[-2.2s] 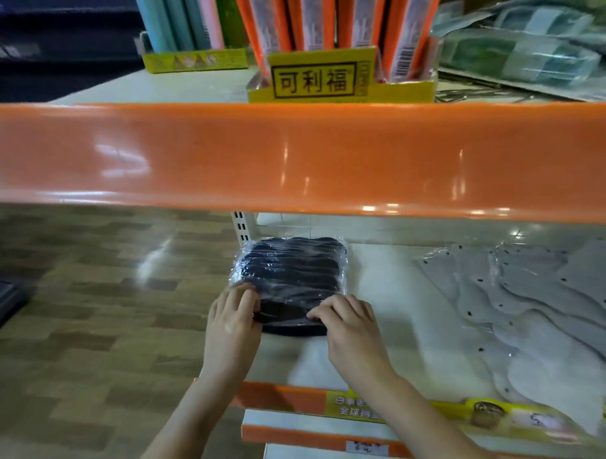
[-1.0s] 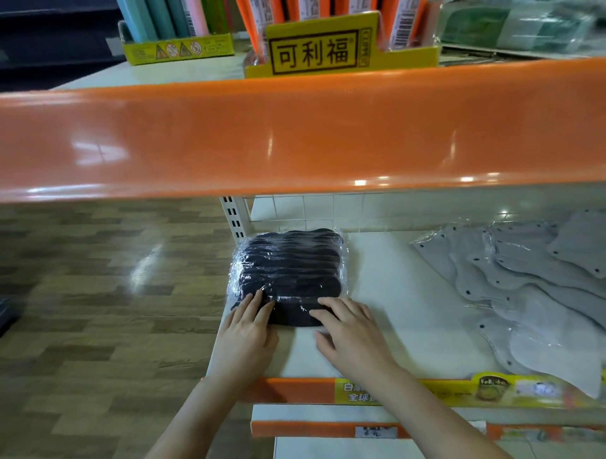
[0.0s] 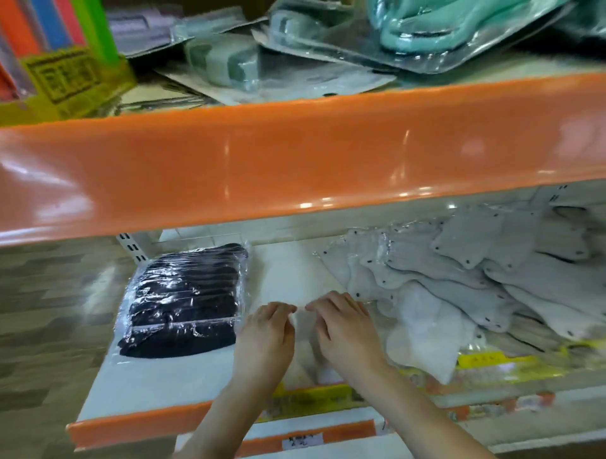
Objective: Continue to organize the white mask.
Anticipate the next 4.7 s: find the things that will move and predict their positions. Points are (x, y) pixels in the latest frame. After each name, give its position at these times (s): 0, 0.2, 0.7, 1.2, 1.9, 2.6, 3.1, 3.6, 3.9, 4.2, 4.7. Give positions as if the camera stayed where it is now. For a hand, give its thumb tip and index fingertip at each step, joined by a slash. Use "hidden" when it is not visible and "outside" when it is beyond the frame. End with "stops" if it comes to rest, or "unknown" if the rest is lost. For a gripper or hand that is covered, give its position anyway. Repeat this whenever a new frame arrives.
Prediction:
wrapped black mask: hidden hidden hidden hidden (430, 288) (412, 293) (372, 297) (328, 292) (293, 297) (256, 317) (184, 333)
left hand: (284, 319)/(292, 316) (327, 323)/(336, 313) (401, 318)/(404, 312) (407, 317)/(407, 310) (408, 299)/(394, 269) (378, 280)/(383, 276) (330, 298)/(337, 292) (281, 301)/(287, 295) (250, 303)/(255, 289) (253, 340)/(242, 322) (142, 348)/(162, 334)
right hand: (321, 319)/(309, 312) (367, 314)/(354, 305) (444, 308)/(449, 296) (449, 306)/(457, 288) (472, 286)/(469, 298) (454, 298)/(439, 277) (421, 295)/(422, 266) (371, 302)/(368, 275) (343, 321)/(328, 306) (295, 319)/(278, 306) (214, 344)/(197, 333)

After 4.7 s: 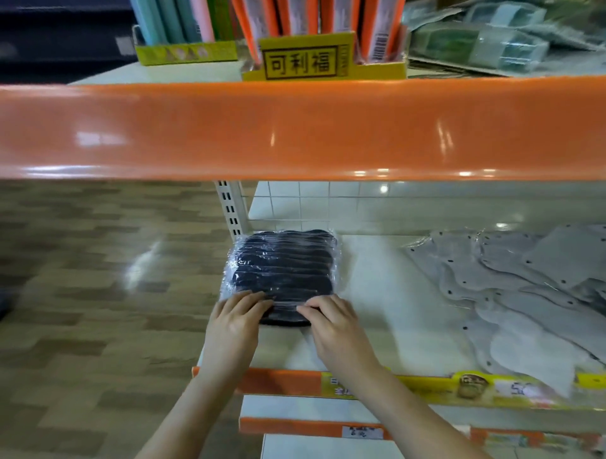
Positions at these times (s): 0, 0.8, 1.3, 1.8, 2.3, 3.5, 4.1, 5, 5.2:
wrapped black mask: (284, 306) (280, 309) (283, 308) (269, 305) stops
wrapped black mask: hidden hidden hidden hidden hidden hidden (514, 286) (435, 295) (408, 295)
left hand: (252, 312)/(267, 302) (258, 328)/(269, 308) (268, 317)/(268, 308) (375, 310)/(375, 307) (476, 322)/(472, 322) (531, 329)/(526, 308) (502, 271)/(519, 271) (381, 298)/(396, 301) (344, 301)/(355, 288)
right hand: (318, 319)/(302, 307) (301, 326)/(296, 317) (308, 318)/(301, 315) (421, 296)/(404, 290) (545, 306)/(524, 299) (580, 340)/(564, 320) outside/(593, 303) (537, 294)/(540, 270) (463, 307)/(468, 279)

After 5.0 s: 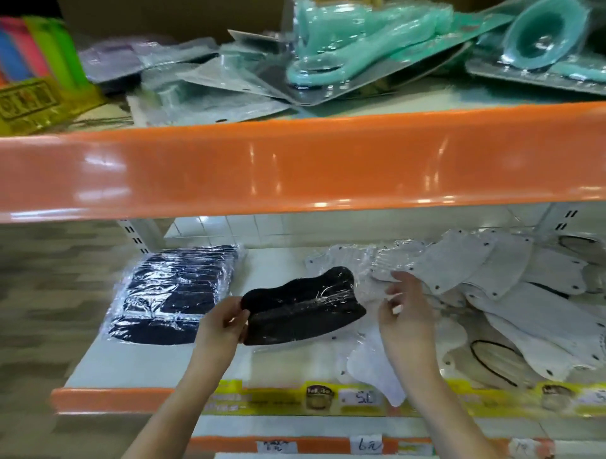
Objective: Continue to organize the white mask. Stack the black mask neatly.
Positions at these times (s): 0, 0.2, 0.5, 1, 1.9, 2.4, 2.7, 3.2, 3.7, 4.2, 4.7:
wrapped black mask: (301, 308) (267, 309) (224, 326) (168, 327) (165, 328) (170, 326) (181, 328) (154, 332) stops
left hand: (243, 313)/(248, 316) (208, 317)/(216, 305) (165, 324)/(175, 309) (151, 348)/(150, 324) (124, 349)/(147, 333) (150, 333)/(155, 330) (166, 316)/(171, 318) (279, 329)/(284, 327) (359, 337)/(362, 330) (374, 339)/(377, 335) (374, 338)/(378, 331)
right hand: (384, 303)/(384, 280) (305, 319)/(310, 291) (270, 356)/(254, 335) (195, 330)/(179, 315) (163, 339)/(166, 339) (168, 337)/(173, 334) (193, 322)/(192, 319) (309, 332)/(305, 326) (405, 331)/(399, 330) (393, 304)/(402, 275) (398, 302)/(395, 290)

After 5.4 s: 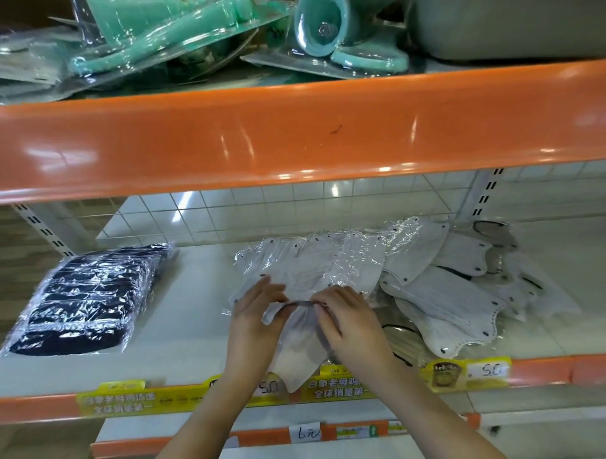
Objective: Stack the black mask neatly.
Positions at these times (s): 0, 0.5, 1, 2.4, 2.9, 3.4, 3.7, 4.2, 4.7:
wrapped black mask: (299, 303) (292, 295) (271, 302) (93, 331) (95, 340) (101, 336) (97, 337) (74, 341) (74, 341)
left hand: (293, 304)/(287, 300) (246, 282)/(251, 290) (220, 307)/(215, 291) (11, 347)/(35, 332) (47, 362)/(58, 344) (51, 346)/(62, 336) (47, 332)/(61, 327) (162, 331)/(174, 323) (253, 321)/(263, 318)
right hand: (315, 305)/(311, 303) (356, 291)/(352, 289) (317, 296)/(320, 303) (105, 350)/(92, 343) (78, 350)/(93, 346) (87, 354)/(96, 342) (84, 349)/(90, 340) (185, 323)/(191, 316) (307, 312)/(306, 306)

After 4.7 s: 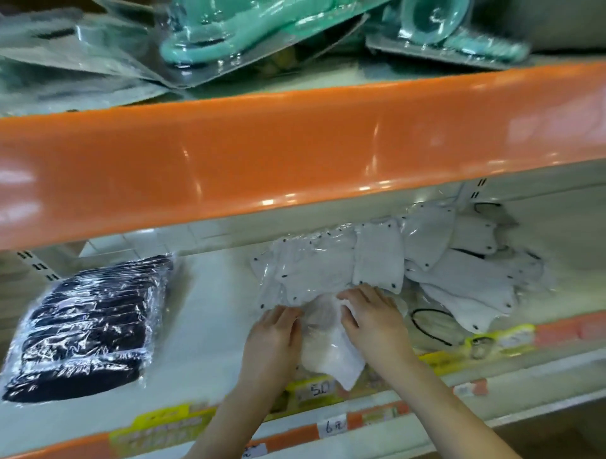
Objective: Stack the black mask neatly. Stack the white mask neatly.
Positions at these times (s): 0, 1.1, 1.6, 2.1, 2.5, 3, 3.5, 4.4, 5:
wrapped black mask: hidden hidden hidden hidden hidden hidden (431, 281) (400, 274) (335, 288)
wrapped white mask with black ear loops: (379, 255) (378, 269) (375, 264) (324, 272) (338, 265) (368, 261) (363, 255) stops
left hand: (294, 324)/(300, 319) (333, 322)/(332, 315) (351, 314)/(322, 283) (299, 302)/(296, 305) (329, 297)/(336, 296) (388, 290)/(397, 291) (405, 282)/(396, 263) (428, 276)/(408, 257) (298, 292)/(308, 279)
right hand: (347, 307)/(343, 302) (381, 294)/(376, 298) (429, 262)/(419, 269) (403, 300)/(396, 281) (407, 286)/(419, 248) (437, 249)/(436, 257) (468, 238)/(449, 246) (433, 271)/(427, 266) (399, 272)/(411, 252)

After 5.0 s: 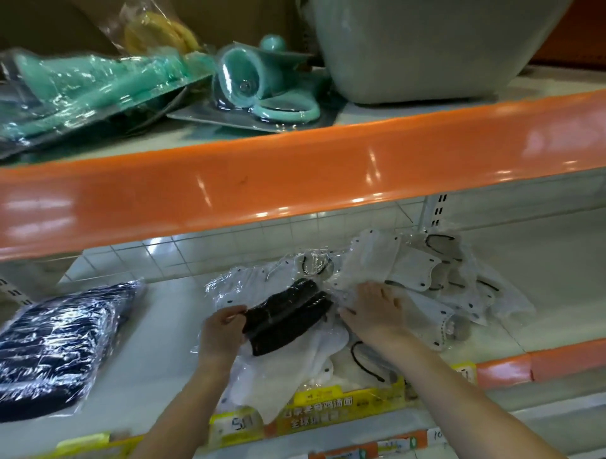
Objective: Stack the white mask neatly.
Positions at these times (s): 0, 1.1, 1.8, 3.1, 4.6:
wrapped black mask: (286, 317) (118, 347) (55, 394) (54, 405) outside
stack of wrapped black masks: (57, 341) (57, 341) (57, 341) (74, 341) (49, 332)
left hand: (236, 321)/(248, 308) (45, 360)/(55, 358) outside/(6, 419) (42, 328)/(15, 315) (4, 417)/(27, 407)
right hand: (341, 301)/(359, 282) (138, 348)/(121, 340) (38, 416)/(40, 413) (94, 330)/(122, 287) (57, 411)/(67, 385)

